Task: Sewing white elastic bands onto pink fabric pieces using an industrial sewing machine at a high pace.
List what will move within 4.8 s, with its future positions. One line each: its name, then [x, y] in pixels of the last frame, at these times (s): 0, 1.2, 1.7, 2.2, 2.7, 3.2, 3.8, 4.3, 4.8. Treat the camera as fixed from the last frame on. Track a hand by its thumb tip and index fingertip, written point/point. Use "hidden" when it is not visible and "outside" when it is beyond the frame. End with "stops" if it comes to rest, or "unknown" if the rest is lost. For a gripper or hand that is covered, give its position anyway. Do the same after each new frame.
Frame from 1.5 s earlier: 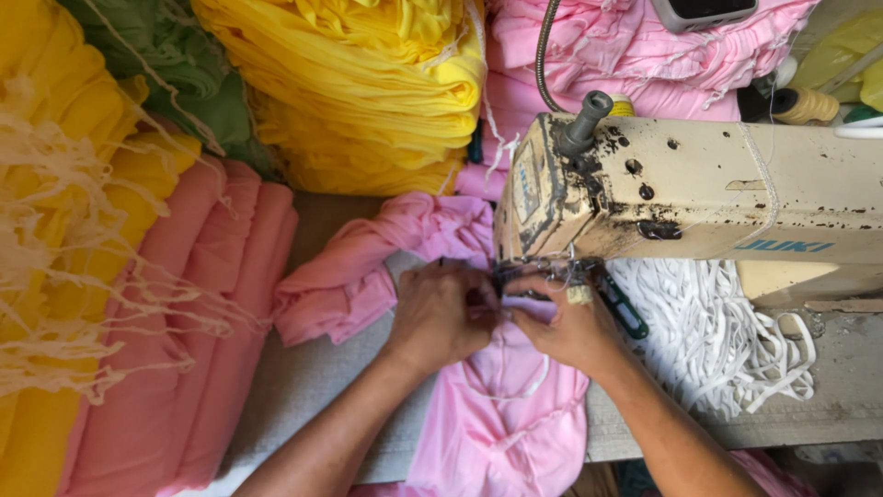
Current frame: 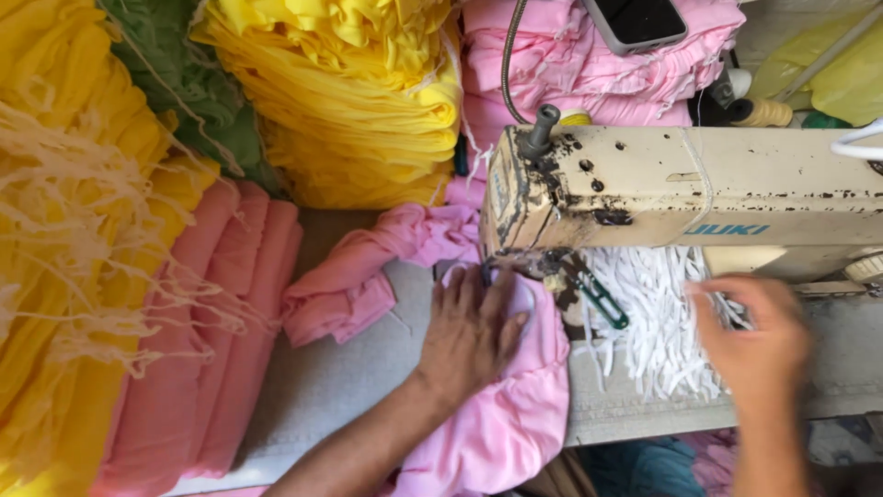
pink fabric piece: [504, 400] [447, 390] [449, 388] [401, 368] [338, 349] [383, 351] [379, 372] [362, 357] [411, 341]
white elastic band: [530, 294] hidden hidden [452, 335] [472, 341] [491, 347] [464, 331] [476, 293] [469, 295]
left hand: [520, 318]/[504, 265] [481, 315]/[488, 301] [484, 321]/[507, 307] [325, 424]/[343, 400] [471, 308]/[480, 306] [489, 469]/[492, 432] [502, 485]/[515, 426] [477, 366]/[504, 347] [430, 299]/[452, 283]
right hand: [690, 293]/[704, 286] [554, 298]/[567, 279] [530, 299]/[548, 302] [497, 380]/[501, 381] [448, 412]/[464, 403] [509, 415]/[506, 413] [521, 433]/[505, 422] [506, 417]/[496, 413] [497, 321]/[490, 321]

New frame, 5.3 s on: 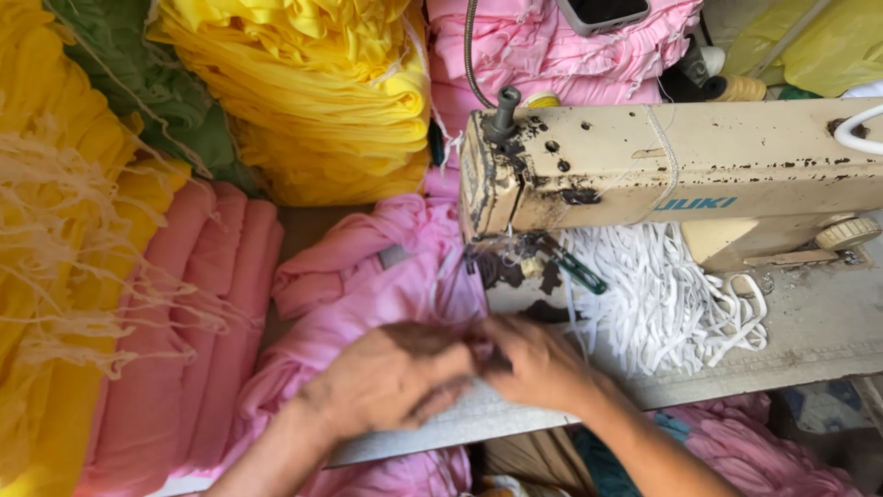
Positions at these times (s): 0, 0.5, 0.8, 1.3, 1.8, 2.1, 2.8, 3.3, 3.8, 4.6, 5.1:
pink fabric piece: [366, 318] [416, 409] [386, 384] [378, 390] [376, 344] [377, 331] [392, 310] [377, 363] [363, 375] [368, 308] [386, 371]
white elastic band: [441, 283] [454, 335] [461, 364] [460, 336] [468, 404] [470, 394] [476, 369] [479, 352] [469, 337] [455, 315] hidden
left hand: [465, 385]/[484, 358] [447, 342]/[461, 330] [503, 484]/[502, 456] [506, 450]/[466, 455] [458, 358]/[487, 334] [448, 313]/[471, 296] [469, 403]/[465, 371] [490, 459]/[488, 424] [495, 416]/[455, 418] [432, 308]/[445, 288] [476, 463]/[487, 438]
right hand: [477, 366]/[481, 345] [496, 495]/[501, 496] [510, 427]/[515, 414] [506, 446]/[505, 443] [503, 419]/[489, 419] [493, 360]/[479, 357] [472, 392]/[475, 379] [509, 419]/[507, 419] [502, 439]/[491, 434] [479, 319]/[466, 315] [481, 479]/[474, 456]

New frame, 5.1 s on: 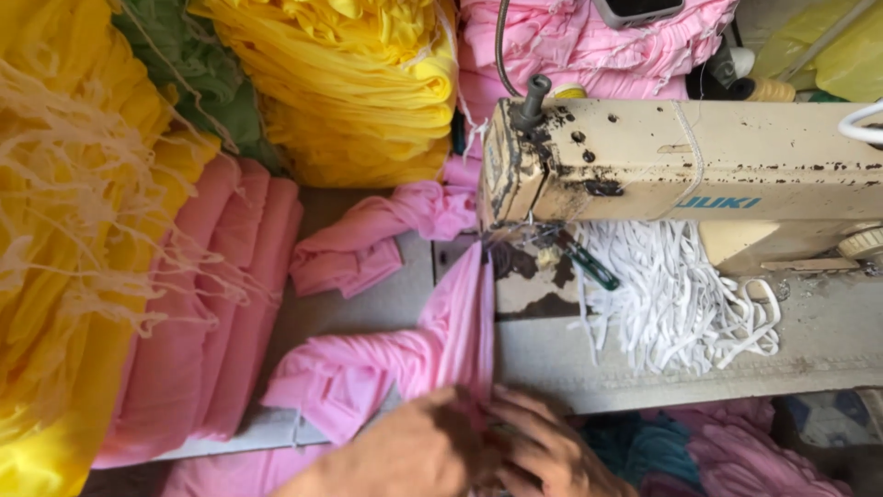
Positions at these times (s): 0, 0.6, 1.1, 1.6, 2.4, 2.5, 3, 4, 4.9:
pink fabric piece: [407, 345] [395, 341] [385, 303] [414, 323] [394, 303] [387, 295] [395, 228] stops
pink fabric piece: hidden hidden hidden hidden hidden hidden [384, 493] [384, 493] [500, 371]
left hand: [488, 440]/[500, 417] [466, 361]/[503, 329] [469, 314]/[498, 278] [502, 378]/[462, 395] [482, 326]/[510, 307] [473, 309]/[504, 290] [431, 375]/[437, 375] outside [467, 268]/[474, 255]
right hand: [492, 455]/[486, 434] [509, 450]/[504, 450] [503, 355]/[497, 353] [499, 427]/[495, 417] [510, 376]/[505, 371] [504, 356]/[497, 350] [484, 447]/[471, 421] outside/[443, 496] [515, 259]/[531, 263]

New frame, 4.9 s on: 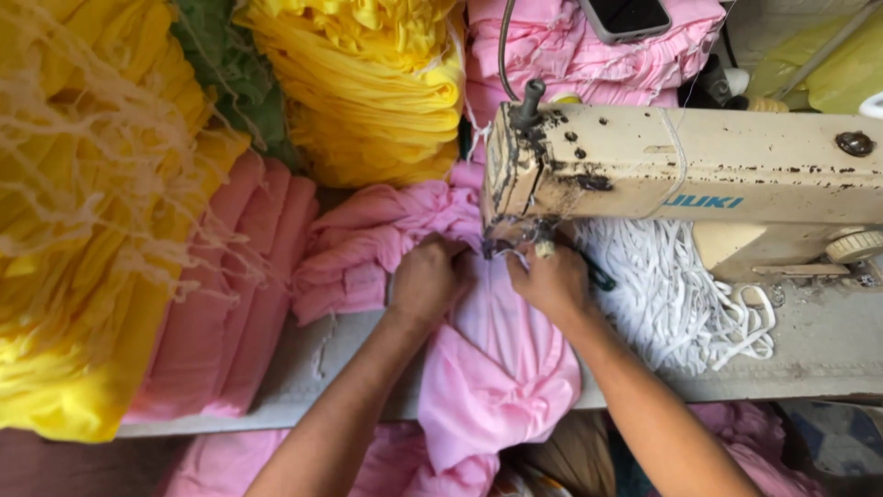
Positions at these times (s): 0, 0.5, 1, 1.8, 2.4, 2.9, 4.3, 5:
white elastic band: hidden hidden [558, 310] [420, 340] [479, 413] [467, 411] [500, 338] [494, 322]
left hand: [464, 262]/[471, 251] [456, 241]/[466, 237] [518, 325]/[532, 289] [261, 361]/[259, 351] [464, 380]/[472, 332] [461, 371]/[485, 328] [485, 286]/[489, 278] [467, 282]/[485, 276]
right hand: [510, 257]/[525, 261] [642, 279]/[654, 261] [558, 339]/[547, 328] [606, 337]/[602, 322] [493, 386]/[489, 377] [476, 366]/[481, 355] [504, 288]/[496, 269] [528, 290]/[500, 286]

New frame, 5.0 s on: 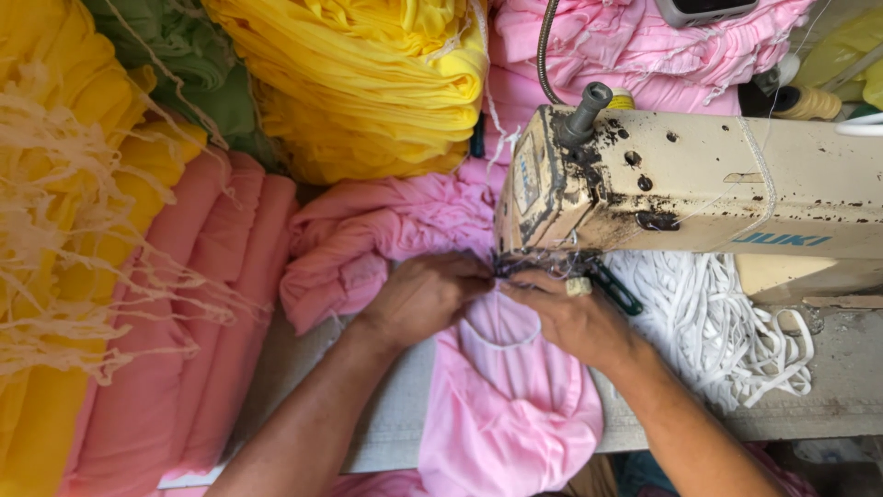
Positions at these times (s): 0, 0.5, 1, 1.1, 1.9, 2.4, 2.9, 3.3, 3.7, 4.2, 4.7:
pink fabric piece: [510, 393] [509, 392] [520, 396] [520, 398] [458, 377] [458, 375] [464, 369] [401, 350] [353, 341] [382, 374] [370, 351]
white elastic band: [502, 345] [503, 343] [537, 294] hidden hidden hidden hidden [451, 320] [458, 323] [468, 328] [481, 309]
dark green thread snips: [618, 291] [618, 291] [618, 291] [618, 291] [595, 264] [536, 275] [610, 283] stops
left hand: [471, 296]/[492, 289] [477, 286]/[488, 287] [542, 319]/[510, 263] [540, 322]/[511, 268] [488, 308]/[501, 294] [490, 312]/[513, 301] [470, 358]/[472, 330] [324, 388]/[343, 370] [497, 368]/[467, 362] outside/[521, 455] [477, 371]/[508, 348]
right hand: [540, 305]/[508, 298] [533, 301]/[505, 294] [804, 294]/[812, 287] [799, 321]/[801, 305] [613, 265]/[610, 258] [533, 291]/[538, 275] [537, 349]/[524, 316] [454, 465]/[471, 459] [489, 462]/[487, 467] [520, 447]/[503, 414] [516, 448]/[501, 444]

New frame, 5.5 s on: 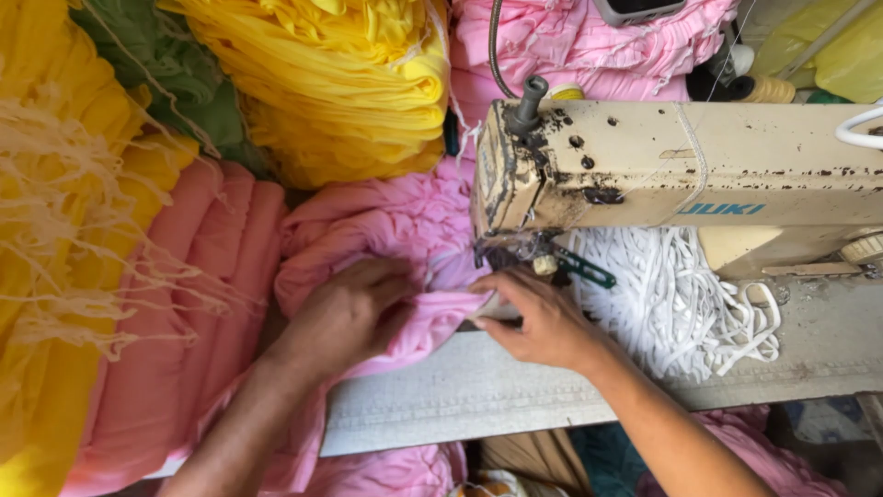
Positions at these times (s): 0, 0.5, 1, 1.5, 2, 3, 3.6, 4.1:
pink fabric piece: [393, 324] [375, 327] [398, 364] [392, 381] [376, 338] [363, 346] [394, 370] [396, 369]
white elastic band: [439, 265] [470, 313] [504, 367] [469, 333] [474, 394] hidden [495, 361] hidden
left hand: [411, 312]/[421, 290] [512, 388]/[503, 352] [502, 461]/[490, 444] [494, 488]/[500, 444] [464, 356]/[490, 336] [474, 328]/[482, 310] [489, 483]/[519, 434] outside/[507, 439]
right hand: [481, 322]/[470, 291] [462, 436]/[475, 413] [526, 410]/[521, 411] [510, 432]/[493, 420] [498, 414]/[488, 410] [472, 446]/[499, 441] [515, 427]/[507, 374] [519, 418]/[508, 420]

